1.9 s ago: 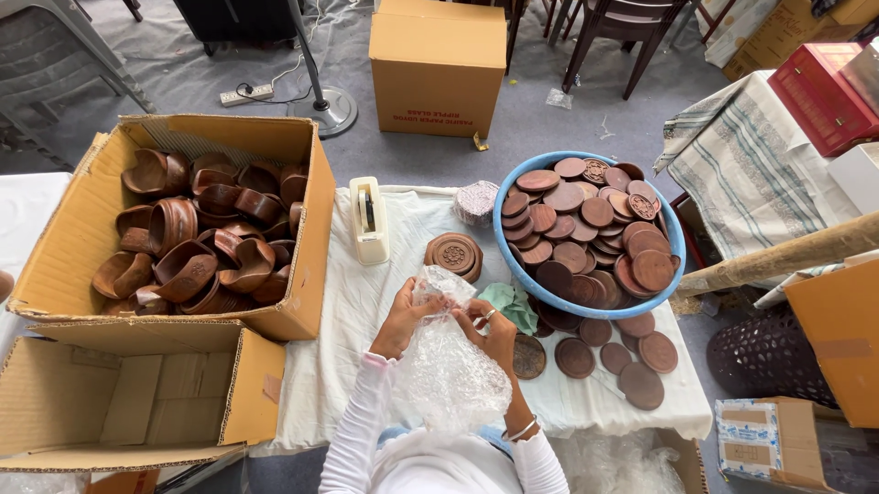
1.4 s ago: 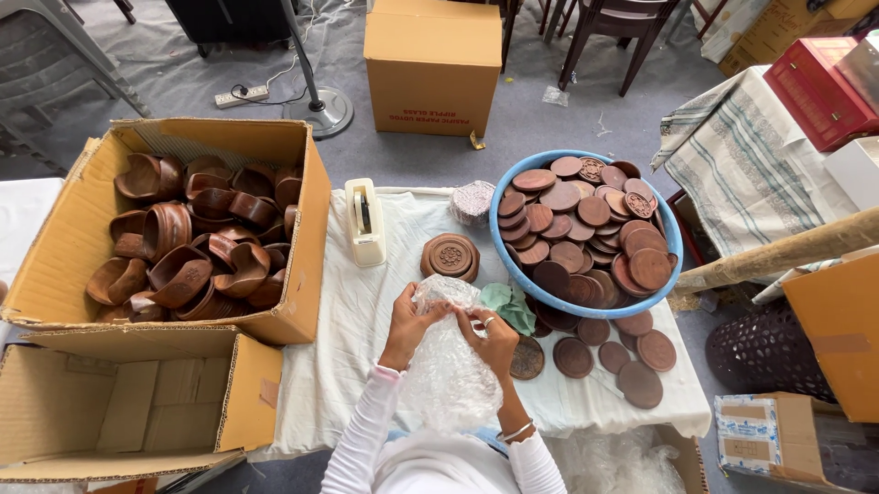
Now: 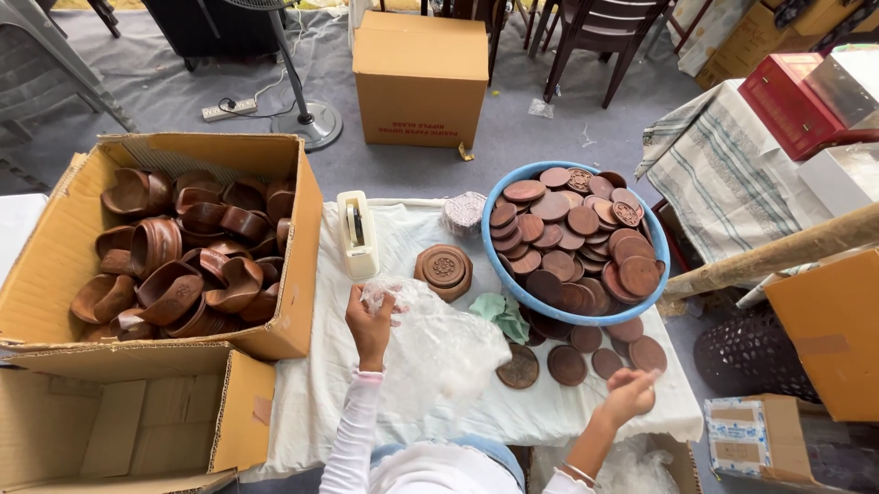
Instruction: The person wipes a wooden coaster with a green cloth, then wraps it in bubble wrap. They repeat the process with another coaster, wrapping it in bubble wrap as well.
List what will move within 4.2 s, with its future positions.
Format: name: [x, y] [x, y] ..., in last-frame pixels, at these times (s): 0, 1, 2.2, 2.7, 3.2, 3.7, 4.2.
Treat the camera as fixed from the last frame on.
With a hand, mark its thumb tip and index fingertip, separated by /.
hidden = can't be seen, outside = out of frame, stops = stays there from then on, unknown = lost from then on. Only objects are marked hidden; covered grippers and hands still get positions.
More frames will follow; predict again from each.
clear bubble wrap sheet: [434, 346] [450, 349] [430, 346] [445, 367] [449, 357] [450, 372] [428, 367]
left hand: [392, 292]/[381, 290] [410, 297]/[402, 291] [357, 276]/[352, 278] [462, 317]/[463, 299] [399, 278]/[397, 284] [401, 282]/[396, 293] [398, 280]/[389, 301]
right hand: [646, 368]/[621, 376] [619, 348]/[637, 343] [495, 341]/[471, 307] [491, 293]/[447, 317] [469, 333]/[471, 317] [507, 301]/[511, 297] [437, 335]/[451, 318]

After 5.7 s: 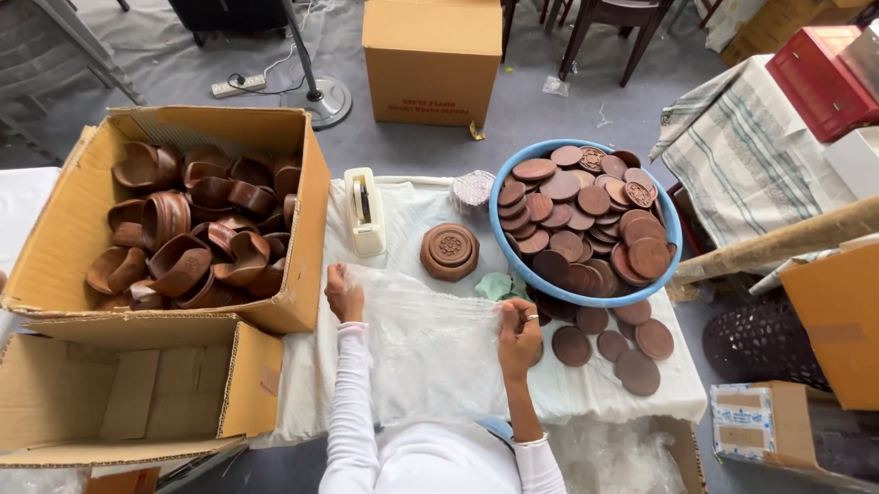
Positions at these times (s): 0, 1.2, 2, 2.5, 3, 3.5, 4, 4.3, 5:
clear bubble wrap sheet: [426, 336] [458, 338] [459, 350] [461, 344] [465, 344] [466, 343] [481, 342] [470, 338] [473, 336]
left hand: [344, 265]/[346, 269] [425, 266]/[426, 271] [440, 271]/[433, 261] [471, 310]/[458, 309] [474, 313]/[464, 300] [463, 308]/[469, 291] [472, 320]/[479, 304] [469, 303]/[468, 301] [445, 308]/[419, 297]
right hand: [508, 308]/[505, 307] [484, 306]/[489, 289] [469, 306]/[487, 287] [478, 304]/[490, 297] [488, 307]/[499, 304] [479, 302]/[491, 286] [514, 281]/[509, 279] [490, 304]/[479, 291] [516, 269]/[508, 272]

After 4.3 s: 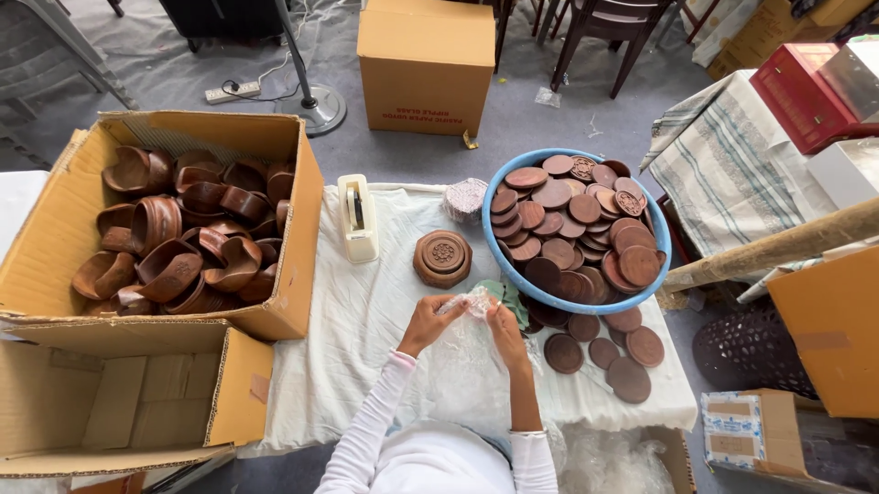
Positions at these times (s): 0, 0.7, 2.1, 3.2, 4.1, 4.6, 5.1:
clear bubble wrap sheet: [467, 343] [470, 341] [429, 254] [435, 299] [441, 314] stops
carved round wooden coaster set: [442, 258] [442, 258] [442, 258] [425, 286] [427, 305] stops
left hand: [466, 309]/[465, 306] [443, 313]/[417, 303] [390, 207]/[384, 212] [393, 244]/[389, 233] [437, 321]/[416, 285] [433, 340]/[410, 280] [428, 342]/[410, 281]
right hand: [487, 309]/[477, 296] [513, 275]/[505, 278] [449, 234]/[465, 208] [414, 302]/[428, 254] [418, 312]/[437, 277] [475, 269]/[483, 261] [418, 333]/[434, 281]

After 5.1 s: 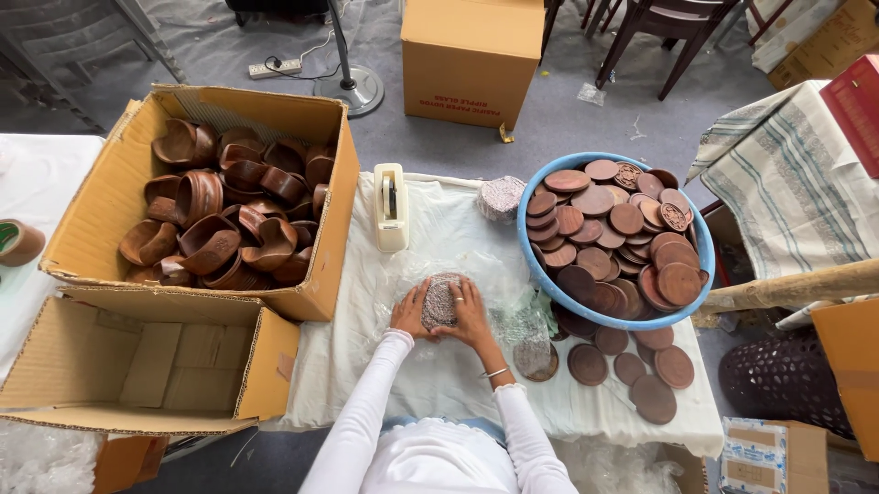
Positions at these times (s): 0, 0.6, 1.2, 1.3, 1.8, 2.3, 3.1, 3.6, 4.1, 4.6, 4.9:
clear bubble wrap sheet: [453, 310] [446, 309] [444, 312] [444, 314] [446, 323] [447, 319] [447, 328] [440, 322] [436, 326] [441, 308] [443, 307]
carved round wooden coaster set: [441, 305] [445, 304] [444, 311] [444, 313] [445, 323] [448, 319] [445, 325] [439, 319] [435, 319] [440, 302] [443, 302]
left hand: [440, 339]/[426, 276] [434, 340]/[416, 283] [428, 344]/[413, 293] [425, 346]/[411, 295] [420, 353]/[409, 298] [419, 349]/[410, 302] [423, 356]/[412, 312] [414, 354]/[403, 313] [417, 337]/[408, 309] [426, 285]/[402, 305] [425, 285]/[402, 297]
right hand: [431, 329]/[451, 279] [459, 343]/[475, 273] [462, 347]/[477, 294] [463, 348]/[479, 300] [463, 354]/[478, 306] [463, 351]/[483, 310] [470, 357]/[486, 319] [464, 353]/[477, 328] [459, 355]/[459, 339] [460, 310]/[473, 319] [465, 301]/[478, 317]

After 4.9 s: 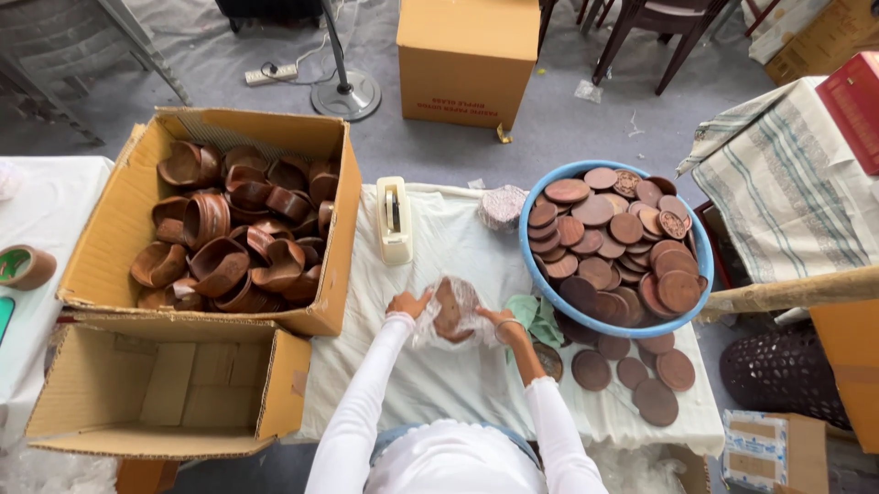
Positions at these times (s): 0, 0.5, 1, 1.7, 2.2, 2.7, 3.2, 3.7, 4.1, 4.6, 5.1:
clear bubble wrap sheet: [453, 313] [446, 308] [449, 322] [450, 299] [454, 304] [446, 306] [460, 303] [466, 307] [472, 303] [459, 300] [458, 306]
left hand: [434, 292]/[412, 303] [422, 312]/[417, 313] [398, 322]/[404, 331] [421, 292]/[423, 287] [437, 309]/[421, 305] [427, 298]/[420, 286] [460, 320]/[457, 296] [480, 332]/[459, 297] [468, 328]/[460, 294] [460, 313]/[447, 287] [460, 312]/[449, 289]
right hand: [475, 306]/[488, 321] [468, 336]/[487, 319] [514, 319]/[516, 320] [465, 295]/[450, 294] [457, 304]/[462, 299] [458, 307]/[462, 301] [462, 311]/[470, 296] [489, 314]/[534, 284] [511, 302]/[518, 291] [462, 308]/[462, 303] [467, 310]/[462, 300]

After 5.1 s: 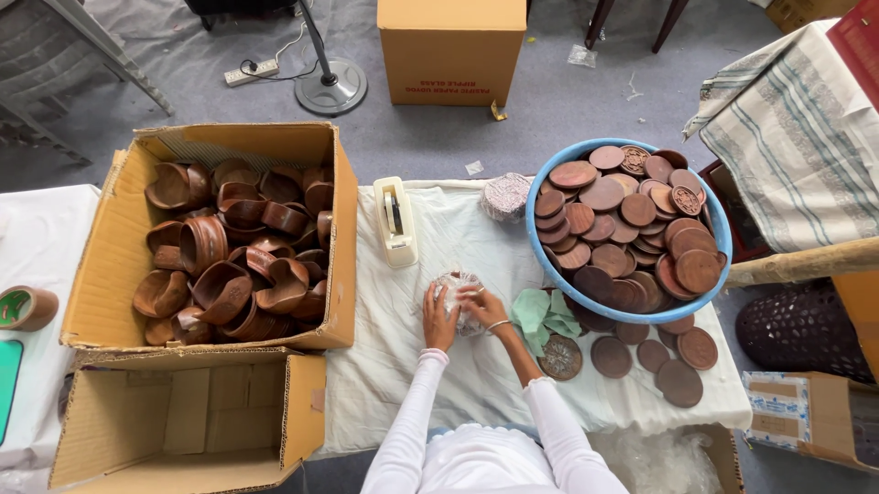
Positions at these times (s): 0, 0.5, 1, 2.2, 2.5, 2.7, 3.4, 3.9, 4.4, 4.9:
clear bubble wrap sheet: [455, 299] [464, 304] [461, 303] [460, 289] [469, 298] [474, 283] [471, 297] [483, 285] [466, 284] [465, 284]
carved round wooden coaster set: [455, 302] [463, 305] [461, 304] [458, 291] [467, 300] [469, 286] [463, 298] [477, 288] [463, 287] [463, 288]
left hand: [458, 305]/[444, 283] [468, 309]/[460, 280] [467, 307]/[460, 282] [463, 294]/[444, 269] [471, 298]/[450, 273] [464, 297]/[449, 270] [457, 286]/[435, 256] [465, 287]/[451, 265] [476, 290]/[455, 264] [475, 291]/[456, 263]
right hand: [465, 302]/[459, 292] [452, 271]/[467, 260] [463, 277]/[457, 271] [469, 318]/[480, 264] [426, 251]/[439, 237] [412, 225]/[421, 223] [427, 267]/[427, 278] [440, 256]/[447, 260] [466, 265]/[476, 281] [459, 250]/[466, 268]

